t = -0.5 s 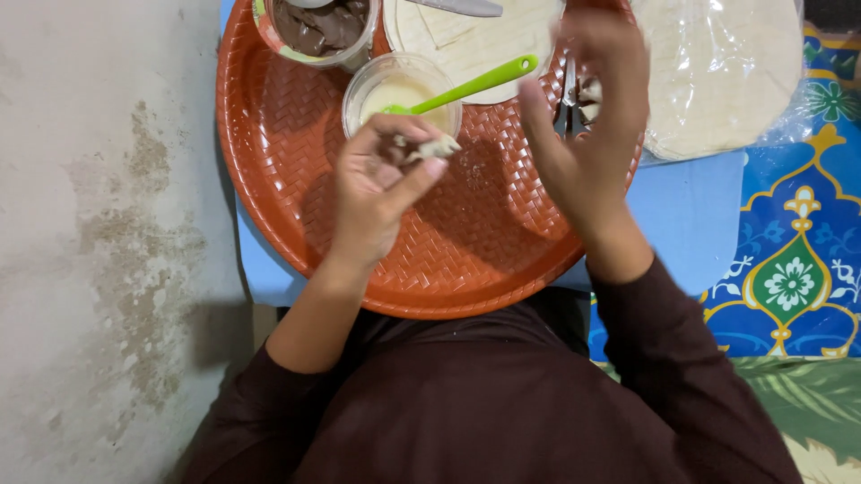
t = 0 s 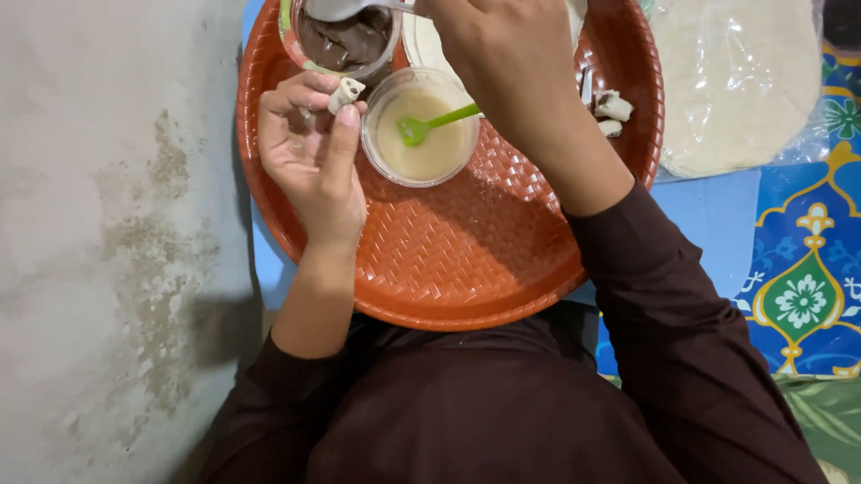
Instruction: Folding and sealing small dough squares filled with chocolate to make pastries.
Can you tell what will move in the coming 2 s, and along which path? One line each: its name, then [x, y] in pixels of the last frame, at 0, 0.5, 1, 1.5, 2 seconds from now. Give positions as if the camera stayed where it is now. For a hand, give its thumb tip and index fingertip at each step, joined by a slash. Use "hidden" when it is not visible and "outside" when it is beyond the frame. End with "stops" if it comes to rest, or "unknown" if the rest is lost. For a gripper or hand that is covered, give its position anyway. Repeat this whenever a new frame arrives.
small folded dough pastry: [346, 94] [345, 95] [273, 27] [272, 16] [277, 18]
metal spoon: [336, 7] outside outside [353, 5] [356, 8]
left hand: [353, 115]/[318, 105] [351, 114]/[319, 101] [285, 44]/[227, 12] [289, 36]/[238, 6] [290, 33]/[247, 2]
right hand: [447, 0]/outside outside outside [469, 3]/outside [468, 3]/outside

